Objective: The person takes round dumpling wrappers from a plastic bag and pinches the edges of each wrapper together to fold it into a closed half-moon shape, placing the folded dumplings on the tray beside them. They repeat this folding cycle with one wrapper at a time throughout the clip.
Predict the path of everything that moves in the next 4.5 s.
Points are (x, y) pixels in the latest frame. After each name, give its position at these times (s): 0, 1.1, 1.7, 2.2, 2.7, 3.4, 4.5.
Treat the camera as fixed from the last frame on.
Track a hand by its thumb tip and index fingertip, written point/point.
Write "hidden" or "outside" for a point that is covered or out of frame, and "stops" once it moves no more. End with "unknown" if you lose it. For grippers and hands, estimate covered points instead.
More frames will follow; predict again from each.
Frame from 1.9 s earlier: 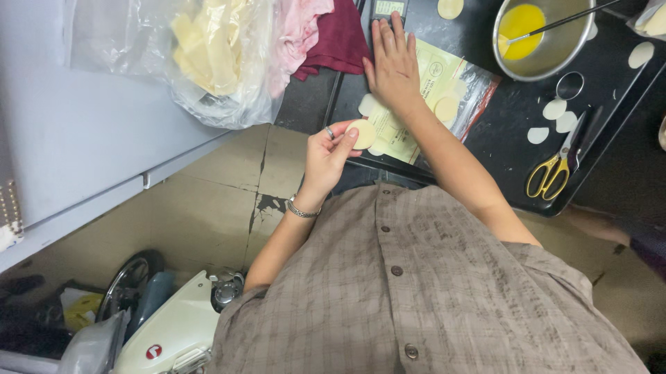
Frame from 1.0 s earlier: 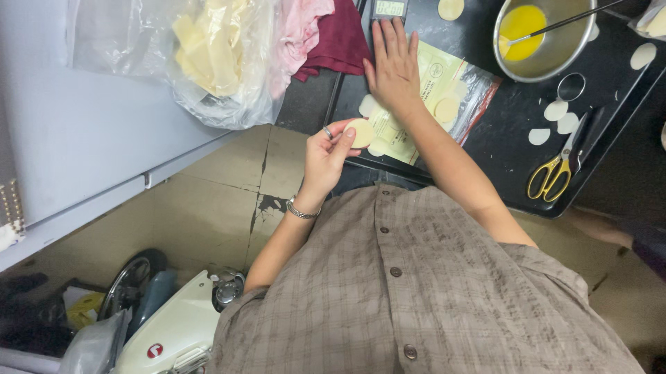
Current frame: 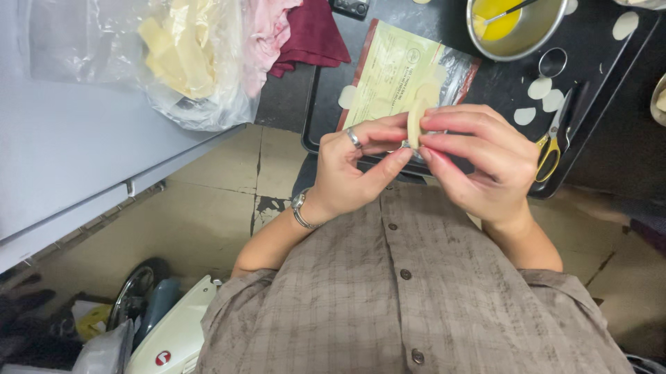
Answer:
round pale dough wrapper: (414, 125) (458, 140) (459, 142) (447, 156) (448, 145) (422, 144) (420, 142)
left hand: (404, 151)/(404, 130) (443, 170)/(443, 156) (445, 173)/(445, 157) (440, 178)/(432, 171) (441, 168)/(437, 155) (422, 161)/(417, 154) (412, 153)/(409, 146)
right hand: (419, 145)/(425, 134) (463, 164)/(468, 150) (464, 163)/(472, 151) (455, 174)/(465, 161) (442, 158)/(461, 143) (432, 148)/(431, 131) (427, 125)/(419, 113)

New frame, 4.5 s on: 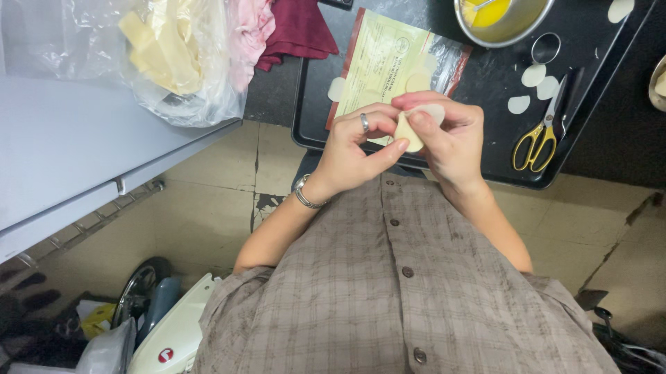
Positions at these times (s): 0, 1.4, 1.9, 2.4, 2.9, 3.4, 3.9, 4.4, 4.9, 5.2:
round pale dough wrapper: (408, 133) (391, 120) (396, 129) (398, 133) (398, 134) (395, 137) (395, 134) (386, 121) (394, 125) (396, 127)
left hand: (400, 144)/(397, 138) (391, 148)/(386, 137) (392, 159)/(383, 155) (394, 162)/(384, 156) (397, 164)/(387, 154) (389, 155)/(382, 148) (390, 145)/(375, 149) (384, 139)/(376, 135) (390, 150)/(394, 138) (393, 152)/(392, 142)
right hand: (413, 115)/(405, 103) (411, 142)/(409, 132) (410, 149)/(412, 141) (412, 160)/(414, 145) (414, 157)/(414, 144) (412, 143)/(413, 134) (420, 115)/(423, 111) (408, 139)/(412, 126) (408, 148)/(411, 136) (409, 150)/(411, 137)

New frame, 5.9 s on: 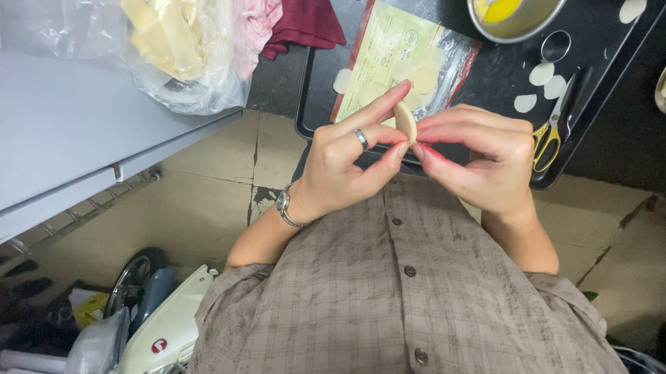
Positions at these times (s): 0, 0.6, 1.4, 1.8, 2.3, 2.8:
round pale dough wrapper: (406, 123) (411, 130) (393, 114) (410, 117) (434, 127) (467, 121)
left hand: (401, 148)/(402, 138) (401, 149)/(398, 141) (390, 128)/(380, 132) (392, 133)/(392, 130) (442, 140)/(450, 123) (476, 128)/(479, 117)
right hand: (419, 145)/(421, 130) (426, 143)/(431, 121) (429, 122)/(447, 97) (430, 137)/(449, 104) (460, 132)/(470, 126) (527, 131)/(539, 123)

